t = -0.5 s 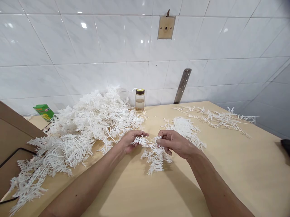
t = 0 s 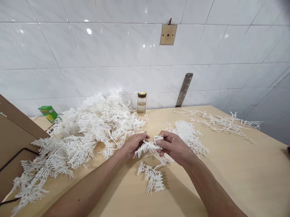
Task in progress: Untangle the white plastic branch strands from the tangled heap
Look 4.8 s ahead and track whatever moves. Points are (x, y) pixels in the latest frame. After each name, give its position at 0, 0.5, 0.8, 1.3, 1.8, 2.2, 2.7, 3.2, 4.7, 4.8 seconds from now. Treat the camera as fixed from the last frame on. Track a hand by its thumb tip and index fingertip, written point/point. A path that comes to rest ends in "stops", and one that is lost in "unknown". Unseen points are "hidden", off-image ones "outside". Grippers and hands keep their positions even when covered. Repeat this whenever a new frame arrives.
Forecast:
white plastic branch sprig: (152, 162) (156, 151) (154, 151) (153, 151) (154, 152) (155, 151) (155, 152) (155, 152) stops
left hand: (147, 134)/(148, 138) (147, 136)/(150, 142) (152, 136)/(149, 142) (155, 139)/(148, 145) (156, 140)/(148, 146) (157, 142)/(149, 148) (154, 139)/(148, 146) (155, 139)/(149, 146) (153, 139)/(147, 146) (152, 139)/(146, 146)
right hand: (156, 140)/(160, 141) (157, 133)/(161, 138) (153, 137)/(158, 141) (155, 140)/(155, 144) (156, 141)/(156, 145) (163, 134)/(161, 137) (159, 136)/(158, 137) (155, 141)/(153, 145) stops

